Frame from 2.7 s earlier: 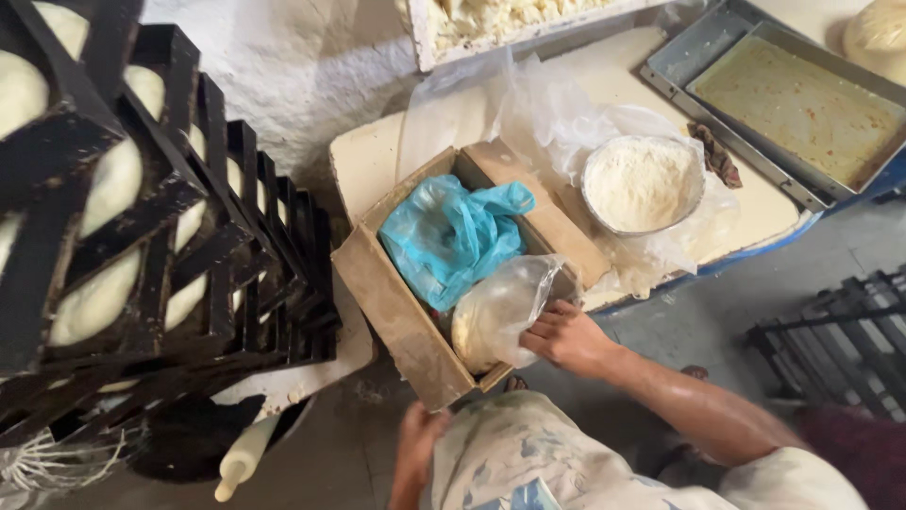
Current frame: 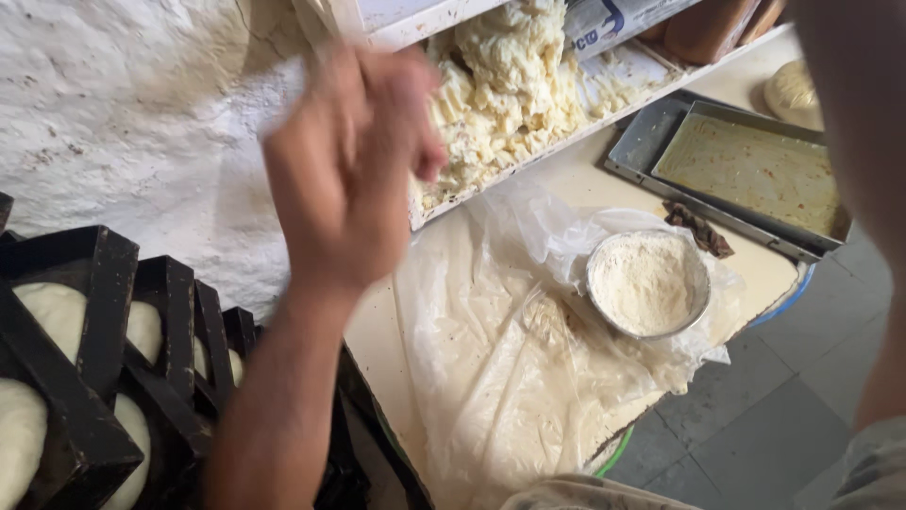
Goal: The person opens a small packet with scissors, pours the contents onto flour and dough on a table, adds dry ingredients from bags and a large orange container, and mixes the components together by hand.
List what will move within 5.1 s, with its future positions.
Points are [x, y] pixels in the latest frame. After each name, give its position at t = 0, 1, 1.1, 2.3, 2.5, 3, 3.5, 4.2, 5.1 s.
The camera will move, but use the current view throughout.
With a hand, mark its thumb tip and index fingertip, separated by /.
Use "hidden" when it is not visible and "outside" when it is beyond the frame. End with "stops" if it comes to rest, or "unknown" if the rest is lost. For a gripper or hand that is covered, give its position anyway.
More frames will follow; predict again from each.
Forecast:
left hand: [388, 110]/[421, 114] [575, 427]/[575, 415] [598, 464]/[599, 450] outside outside outside outside outside outside
right hand: [617, 35]/[618, 16] [639, 418]/[637, 409] [656, 458]/[657, 453] outside outside outside outside outside outside

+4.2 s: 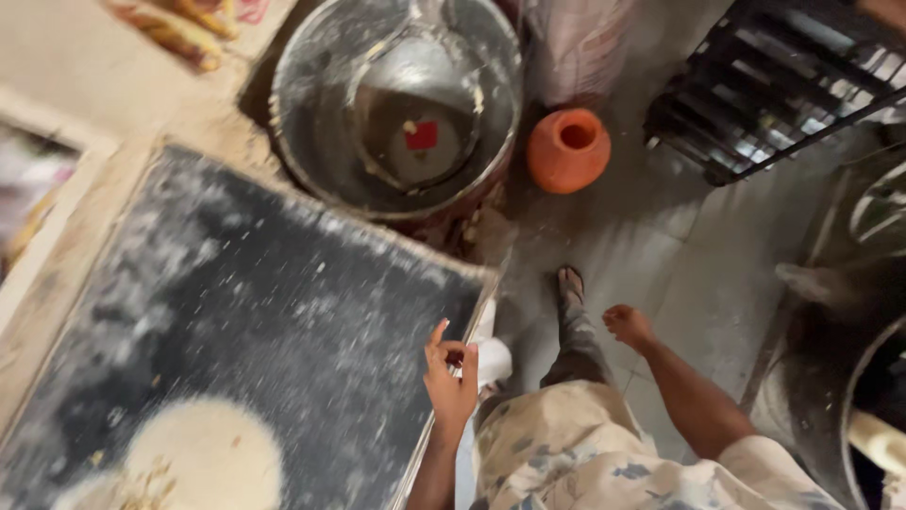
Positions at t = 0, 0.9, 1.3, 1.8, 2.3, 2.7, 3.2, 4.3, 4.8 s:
orange plastic pot: [568, 150] [568, 145] [595, 149] [617, 80] [313, 347] outside outside outside outside
left hand: [472, 347]/[445, 324] [536, 237]/[519, 226] [551, 233]/[535, 218] [554, 306]/[539, 296] outside outside outside outside outside
right hand: [596, 311]/[596, 308] [572, 104]/[577, 109] [589, 101]/[595, 102] [639, 122]/[647, 112] [530, 509]/outside outside outside outside outside

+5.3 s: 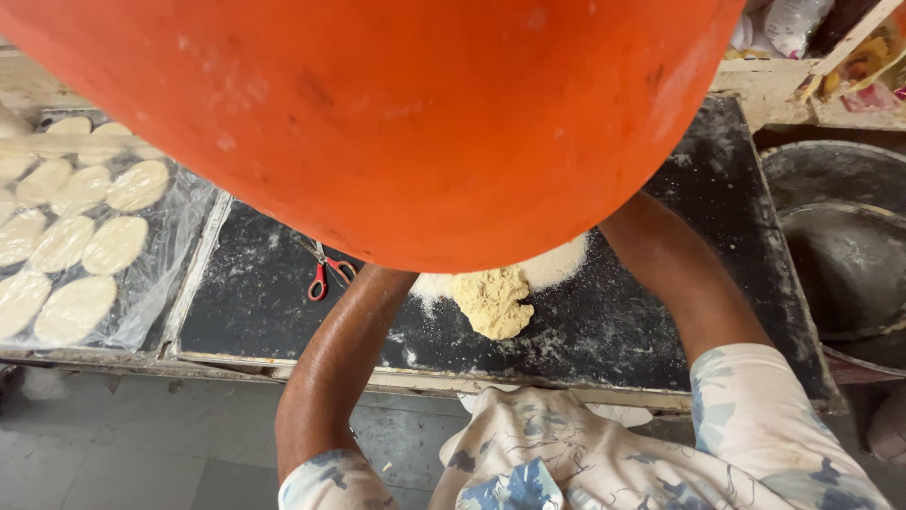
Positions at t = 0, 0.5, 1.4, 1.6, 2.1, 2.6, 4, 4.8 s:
orange plastic pot: [411, 120] [436, 104] outside outside outside [795, 445] [769, 457] [769, 457]
left hand: [466, 171]/[472, 150] [482, 169]/[494, 147] outside outside [887, 429]/[895, 398] [883, 405]/[873, 376] [888, 440]/[900, 426] [627, 480]/[630, 469]
right hand: [571, 97]/[545, 83] [537, 106]/[516, 91] outside outside outside [857, 438]/[854, 443] [827, 482]/[822, 481] outside

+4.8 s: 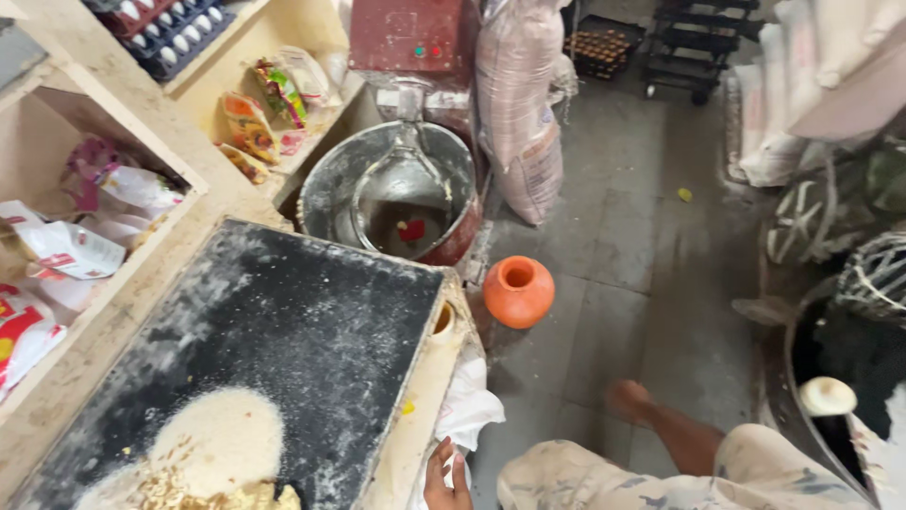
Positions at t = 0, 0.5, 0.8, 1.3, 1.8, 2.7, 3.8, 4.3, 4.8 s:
yellow lump of butter: [248, 499] [248, 499] [248, 499] [248, 499] [248, 499] outside outside outside [306, 509]
pile of flour and dry ingredients: [198, 453] [198, 453] [198, 453] [198, 453] [198, 453] [198, 453] outside [214, 501] outside
left hand: [457, 453]/[452, 445] [526, 499]/[512, 482] outside outside outside outside outside outside outside
right hand: [600, 398]/[605, 400] [623, 461]/[622, 458] outside outside/[535, 509] outside/[343, 493] outside/[300, 507] [166, 440]/[169, 427] [177, 447]/[172, 451] [64, 497]/[62, 497]

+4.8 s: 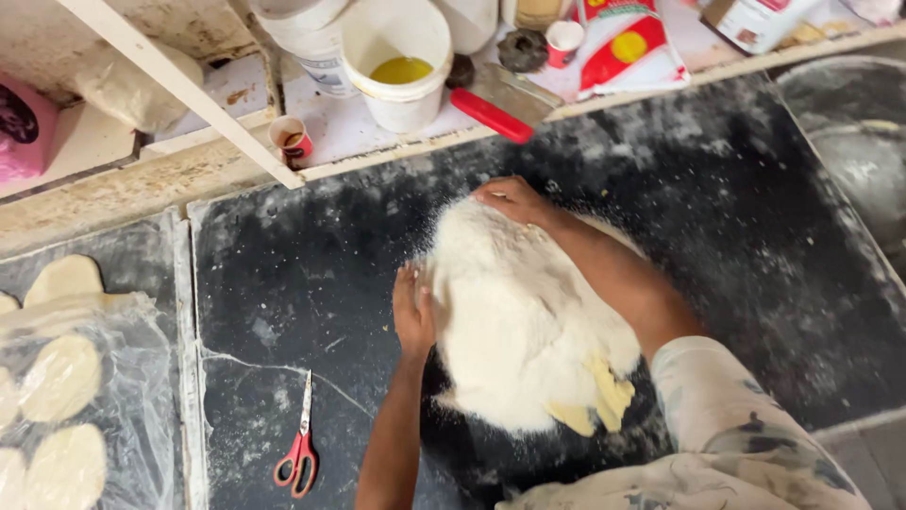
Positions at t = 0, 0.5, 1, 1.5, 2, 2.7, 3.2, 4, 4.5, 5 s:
yellow lump of butter: [595, 397] [595, 397] [595, 397] [593, 395] [591, 393] [602, 398] [602, 398] [589, 364] [581, 346] [573, 327]
pile of flour and dry ingredients: [518, 315] [531, 324] [544, 323] [541, 321] [541, 319] [530, 325] [522, 310] [528, 320] stops
left hand: [424, 284]/[412, 262] [452, 267]/[460, 252] [521, 301]/[527, 276] [466, 264]/[454, 240] [485, 262]/[492, 255] [463, 345]/[454, 318] [497, 324]/[472, 301] [431, 348]/[424, 326] [434, 357]/[422, 326] [448, 349]/[425, 316]
right hand: [480, 199]/[474, 195] [480, 241]/[475, 243] [551, 312]/[546, 288] [606, 419]/[653, 416] [491, 350]/[541, 323] [580, 295]/[586, 263] [545, 286]/[569, 248] [532, 366]/[516, 325] [516, 327]/[519, 303] [497, 225]/[489, 214]

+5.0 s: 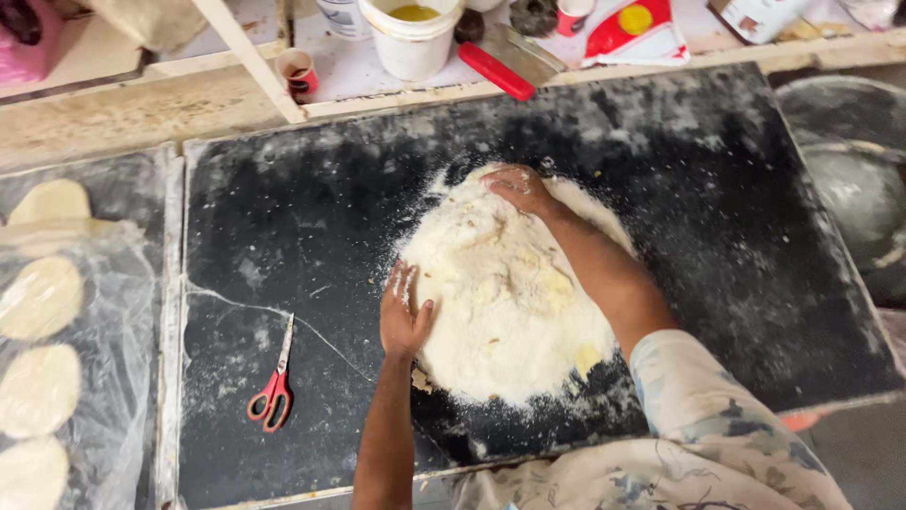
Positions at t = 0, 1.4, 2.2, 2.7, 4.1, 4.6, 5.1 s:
yellow lump of butter: [552, 290] [500, 307] [532, 305] [484, 308] [511, 288] [512, 281] [520, 276]
left hand: [430, 298]/[412, 266] [440, 313]/[416, 289] [419, 261]/[427, 242] [412, 220]/[412, 206] [490, 301]/[450, 267] [473, 295]/[465, 251] [443, 299]/[433, 264]
right hand: [491, 187]/[484, 176] [538, 281]/[532, 235] [485, 348]/[473, 309] [506, 317]/[514, 271] [547, 250]/[556, 204] [534, 266]/[530, 246] [537, 363]/[558, 289]

